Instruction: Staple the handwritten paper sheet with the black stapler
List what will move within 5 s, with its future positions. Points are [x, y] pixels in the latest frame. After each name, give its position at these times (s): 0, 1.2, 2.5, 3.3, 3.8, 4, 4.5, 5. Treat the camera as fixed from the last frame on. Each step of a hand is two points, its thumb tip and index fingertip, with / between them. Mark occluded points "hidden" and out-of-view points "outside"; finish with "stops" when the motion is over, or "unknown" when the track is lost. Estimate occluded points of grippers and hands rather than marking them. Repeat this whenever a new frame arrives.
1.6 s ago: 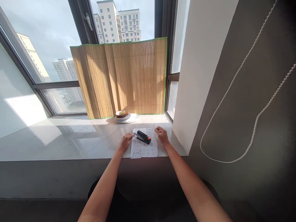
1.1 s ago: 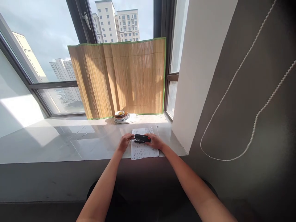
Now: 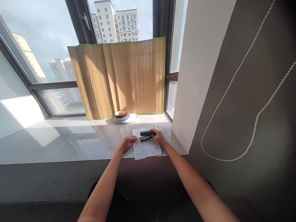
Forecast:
black stapler with orange button: [147, 135] [144, 139] hidden [163, 138] [143, 139] [129, 140] [142, 139] [147, 138]
handwritten paper sheet: [147, 145] [147, 145] hidden [162, 144] [142, 146] [128, 146] [141, 145] [146, 144]
left hand: [135, 140]/[138, 140] [136, 140]/[137, 142] [114, 140]/[113, 138] [114, 141]/[113, 139] [113, 140]/[113, 139] [111, 139]/[112, 139] [111, 141]/[112, 139] [117, 137]/[118, 136]
right hand: [151, 136]/[149, 131] [148, 139]/[145, 135] unknown

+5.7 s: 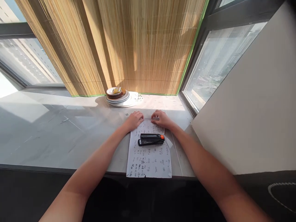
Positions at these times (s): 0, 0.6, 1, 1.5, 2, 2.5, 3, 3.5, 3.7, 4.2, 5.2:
handwritten paper sheet: [149, 149] [152, 152] [151, 151] [151, 151] [151, 150] [151, 149] [151, 146] [150, 144] [148, 143] [144, 139] [145, 143]
left hand: [143, 120]/[143, 120] [148, 121]/[149, 120] [146, 119]/[149, 117] [149, 121]/[149, 119] [148, 120]/[150, 120] [144, 118]/[147, 118] [146, 121]/[149, 120] [145, 121]/[148, 120] [142, 120]/[147, 118] [147, 122]/[149, 119] [149, 123]/[151, 122]
right hand: [152, 122]/[151, 120] [150, 120]/[149, 119] [151, 118]/[150, 116] [152, 117]/[150, 115] [154, 113]/[153, 117] [153, 119]/[151, 118] [153, 116]/[153, 115] [153, 126]/[151, 117] [152, 125]/[150, 118] stops

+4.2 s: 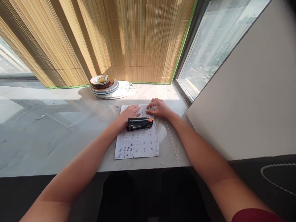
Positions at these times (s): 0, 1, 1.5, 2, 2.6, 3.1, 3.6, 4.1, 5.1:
left hand: [140, 114]/[142, 110] [143, 115]/[145, 114] [143, 115]/[145, 115] [144, 114]/[145, 116] [143, 115]/[145, 115] [142, 115]/[145, 115] [143, 115]/[147, 115] [143, 115]/[149, 114] [142, 115]/[146, 114]
right hand: [146, 113]/[146, 110] [145, 115]/[144, 114] [147, 114]/[146, 113] [147, 115]/[144, 110] [147, 115]/[143, 109] [148, 114]/[145, 110] [149, 114]/[146, 109] [149, 114]/[146, 109] [152, 112]/[147, 109]

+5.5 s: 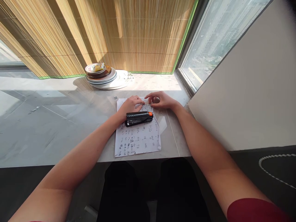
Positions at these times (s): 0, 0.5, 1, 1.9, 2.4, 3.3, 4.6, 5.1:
right hand: [151, 106]/[145, 100] [148, 106]/[145, 101] [146, 106]/[145, 101] [146, 106]/[145, 100] [146, 106]/[144, 102] [145, 106]/[144, 102] [152, 103]/[146, 102] [153, 99]/[147, 99]

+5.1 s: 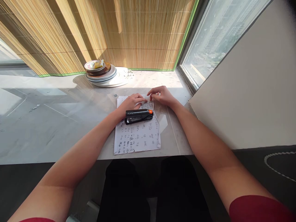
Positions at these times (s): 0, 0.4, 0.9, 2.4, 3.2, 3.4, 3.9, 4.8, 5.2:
black stapler with orange button: [139, 116] [139, 116] [139, 116] [139, 116] [143, 105] [144, 103] stops
handwritten paper sheet: [137, 126] [137, 126] [137, 126] [136, 124] [143, 116] [143, 112] stops
left hand: [141, 104]/[148, 103] [141, 104]/[148, 104] [141, 104]/[148, 103] [141, 106]/[146, 106] [132, 98]/[140, 98] [133, 100]/[140, 100] [128, 94]/[134, 94] [128, 94]/[133, 95] [128, 91]/[133, 94]
right hand: [153, 97]/[147, 97] [152, 97]/[147, 97] [153, 97]/[146, 97] [144, 106]/[145, 101] [145, 109]/[142, 103] [146, 99]/[145, 99] [151, 97]/[151, 94] [154, 102]/[146, 102] [154, 102]/[147, 101]

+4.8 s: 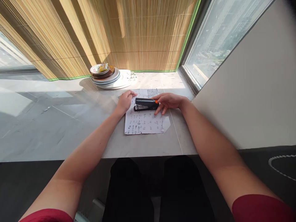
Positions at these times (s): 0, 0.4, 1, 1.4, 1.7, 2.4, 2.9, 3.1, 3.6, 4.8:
black stapler with orange button: [147, 104] [147, 104] [146, 104] [151, 91] [150, 89] [149, 90] [150, 90] [150, 91] [151, 92] [147, 99]
left hand: [132, 96]/[136, 96] [131, 93]/[136, 96] [131, 94]/[136, 96] [129, 87]/[132, 89] [136, 87]/[137, 91] [132, 84]/[136, 92] [134, 86]/[136, 92] [136, 88]/[136, 93] [141, 92]/[141, 96] [146, 100]/[143, 104]
right hand: [157, 103]/[148, 103] [157, 103]/[149, 102] [148, 107]/[144, 101] [151, 96]/[149, 90] [150, 93]/[145, 87] [149, 93]/[142, 90] [148, 93]/[142, 89] [148, 94]/[143, 90] [148, 95]/[152, 94] [142, 101]/[138, 99]

